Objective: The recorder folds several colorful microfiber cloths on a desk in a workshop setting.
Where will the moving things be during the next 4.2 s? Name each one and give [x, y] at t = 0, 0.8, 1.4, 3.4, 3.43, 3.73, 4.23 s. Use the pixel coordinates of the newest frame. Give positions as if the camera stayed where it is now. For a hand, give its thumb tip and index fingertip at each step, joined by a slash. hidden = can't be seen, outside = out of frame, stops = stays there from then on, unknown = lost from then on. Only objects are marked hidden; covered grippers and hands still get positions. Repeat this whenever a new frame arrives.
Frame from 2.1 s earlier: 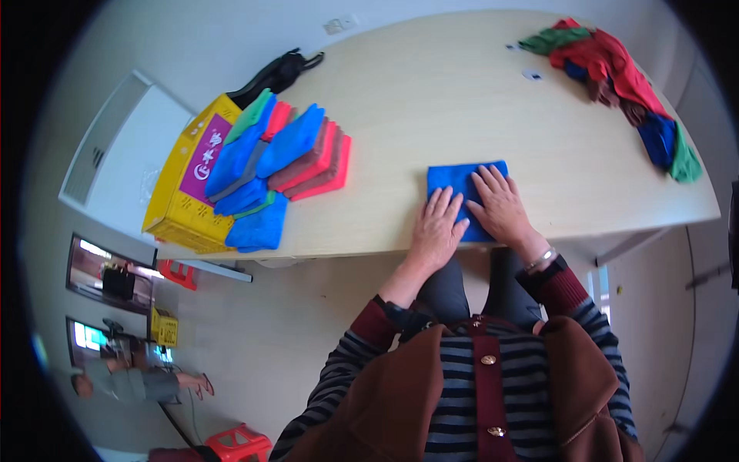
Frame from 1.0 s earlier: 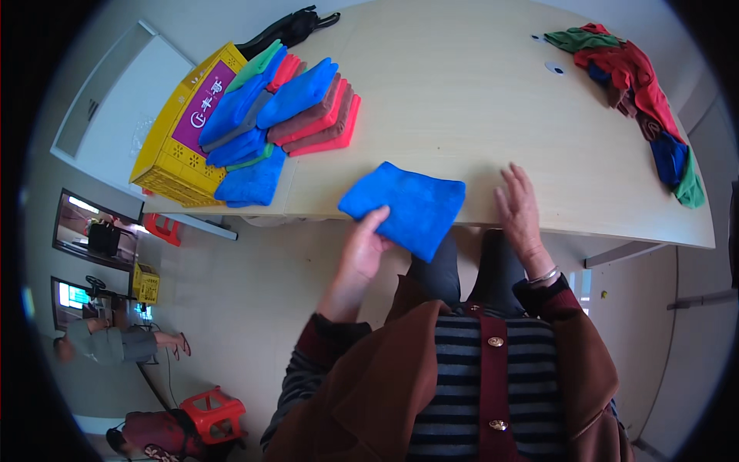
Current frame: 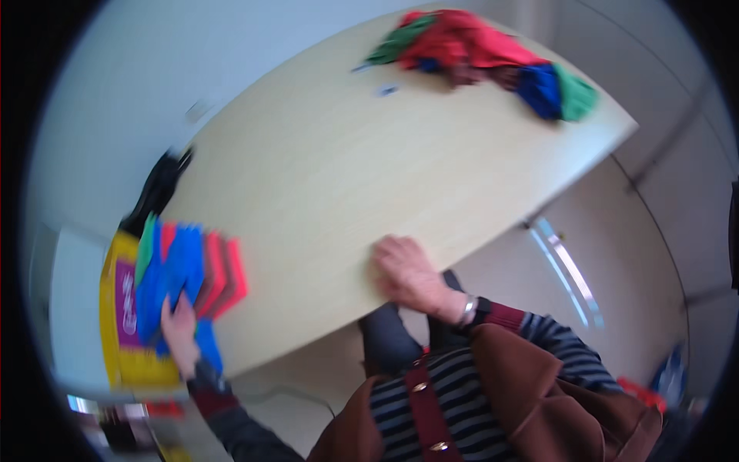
green microfiber cloth: [575, 95] [555, 113] [505, 111] [359, 243] [360, 240] [365, 234] [307, 188]
crumpled blue cloth: [538, 89] [509, 90] [499, 175] stops
left hand: [176, 296]/[182, 290] [288, 303]/[293, 304] [312, 299]/[314, 300] [328, 293]/[312, 281] [330, 290]/[315, 280] [338, 289]/[324, 280] [222, 206]/[213, 194]
right hand: [390, 277]/[383, 256] [503, 110]/[503, 105] [496, 46]/[489, 41] [409, 189]/[405, 171] [413, 183]/[412, 166] [405, 190]/[408, 182] [380, 67]/[371, 77]

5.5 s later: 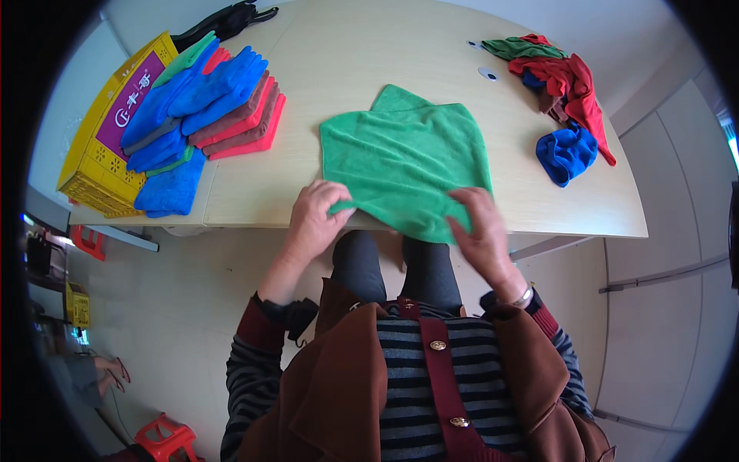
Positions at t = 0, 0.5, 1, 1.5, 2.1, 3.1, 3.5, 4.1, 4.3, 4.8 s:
green microfiber cloth: [406, 164] [402, 158] [429, 162] [419, 156] [484, 157] [452, 151] [434, 157] [461, 119] [489, 127] [487, 82]
left hand: [349, 208]/[346, 194] [352, 155]/[338, 161] [350, 187]/[344, 188] [367, 186]/[372, 172] [368, 171]/[382, 157] [391, 157]/[393, 150] [369, 126]/[373, 121] [330, 18]/[339, 13] outside outside
right hand: [455, 218]/[458, 193] [445, 117]/[441, 117] [504, 112]/[487, 111] [437, 138]/[433, 127] [548, 43]/[543, 57] [409, 168]/[412, 168] [462, 184]/[461, 173] [596, 135]/[584, 117] [610, 76]/[597, 73] [619, 84]/[604, 80]

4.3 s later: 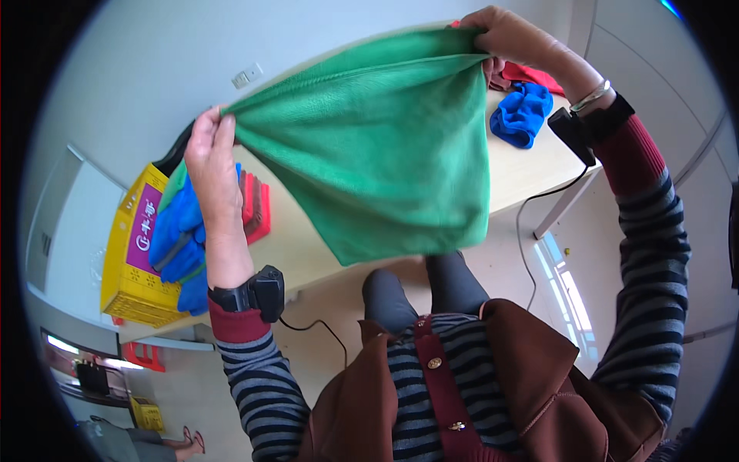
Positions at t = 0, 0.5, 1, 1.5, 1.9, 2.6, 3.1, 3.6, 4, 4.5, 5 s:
green microfiber cloth: [387, 144] [362, 114] [334, 162] [328, 174] [325, 162] [228, 185] [242, 201] [268, 163] [283, 160] [384, 129] [387, 93]
left hand: [212, 119]/[217, 109] [214, 129]/[218, 119] [180, 137]/[185, 130] [189, 147]/[193, 141] [181, 141]/[186, 135] [163, 107]/[168, 100] [143, 82]/[153, 80] [175, 33]/[176, 36] [172, 67]/[176, 64] [243, 88]/[247, 87] [301, 81]/[309, 77]
right hand: [473, 28]/[462, 34] [481, 29]/[469, 35] [451, 85]/[434, 99] [431, 110]/[425, 118] [421, 85]/[412, 92] [366, 189]/[357, 177] [342, 284]/[326, 244] [328, 229]/[332, 193] [368, 189]/[365, 174] [469, 66]/[457, 71] [435, 118]/[429, 103]

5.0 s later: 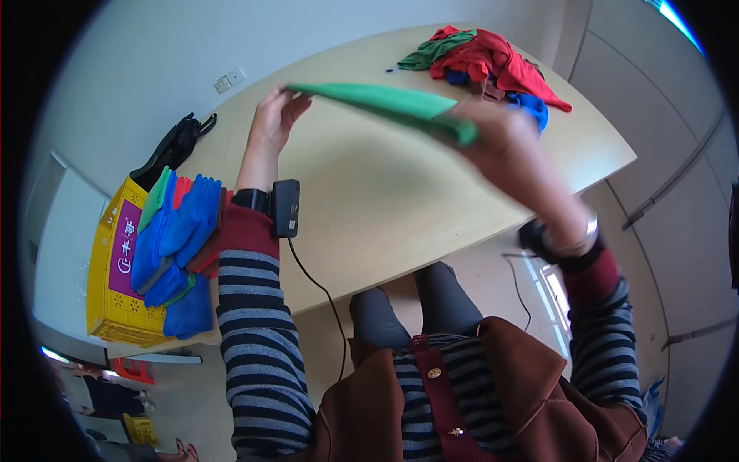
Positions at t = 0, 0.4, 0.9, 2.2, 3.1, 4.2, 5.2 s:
green microfiber cloth: [387, 104] [379, 213] [371, 215] [372, 220] [373, 227] [372, 216] [361, 187]
left hand: [289, 88]/[298, 82] [265, 215]/[266, 207] [328, 304]/[318, 284] [329, 201]/[313, 184] [304, 312]/[306, 300] [306, 212]/[295, 201] [291, 217]/[293, 209]
right hand: [447, 138]/[441, 121] [327, 284]/[328, 275] [439, 250]/[429, 225] [397, 184]/[391, 158] [468, 241]/[463, 235] [429, 166]/[427, 158] [461, 175]/[457, 167]

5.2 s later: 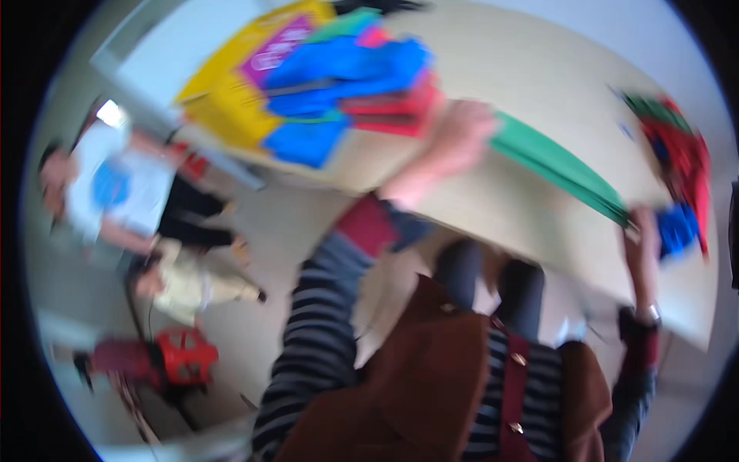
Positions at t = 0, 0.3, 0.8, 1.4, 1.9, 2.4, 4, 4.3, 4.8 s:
green microfiber cloth: [554, 164] [535, 199] [526, 198] [521, 197] [526, 199] [541, 195] [526, 204] [535, 206] [535, 177]
left hand: [482, 137]/[490, 133] [446, 193]/[459, 187] [485, 181]/[493, 167] [484, 164]/[481, 139] [447, 212]/[457, 190] [484, 131]/[489, 128] [465, 228]/[460, 217] [491, 257]/[490, 246] [485, 111]/[479, 97]
right hand: [625, 225]/[630, 217] [600, 261]/[600, 250] [536, 202]/[548, 178] [549, 205]/[567, 182] [566, 258]/[575, 230] [537, 268]/[539, 264] [584, 153]/[586, 150] [626, 203]/[625, 196] [627, 185]/[625, 181]

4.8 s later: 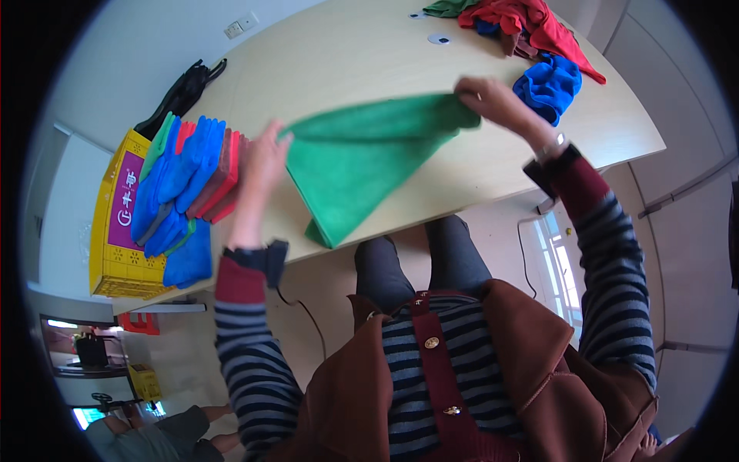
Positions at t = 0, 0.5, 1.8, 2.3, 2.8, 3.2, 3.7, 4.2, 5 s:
green microfiber cloth: [364, 156] [326, 20] [363, 169] [363, 169] [363, 169] [363, 169] [361, 171] [366, 168] [364, 158]
left hand: [284, 136]/[275, 127] [222, 50]/[215, 49] [308, 156]/[296, 140] unknown
right hand: [459, 93]/[455, 91] outside [409, 163]/[399, 130] [392, 121]/[395, 94] [396, 190]/[388, 155] [443, 189]/[437, 152] [457, 206]/[439, 187] [445, 145]/[442, 145] [432, 132]/[438, 140]

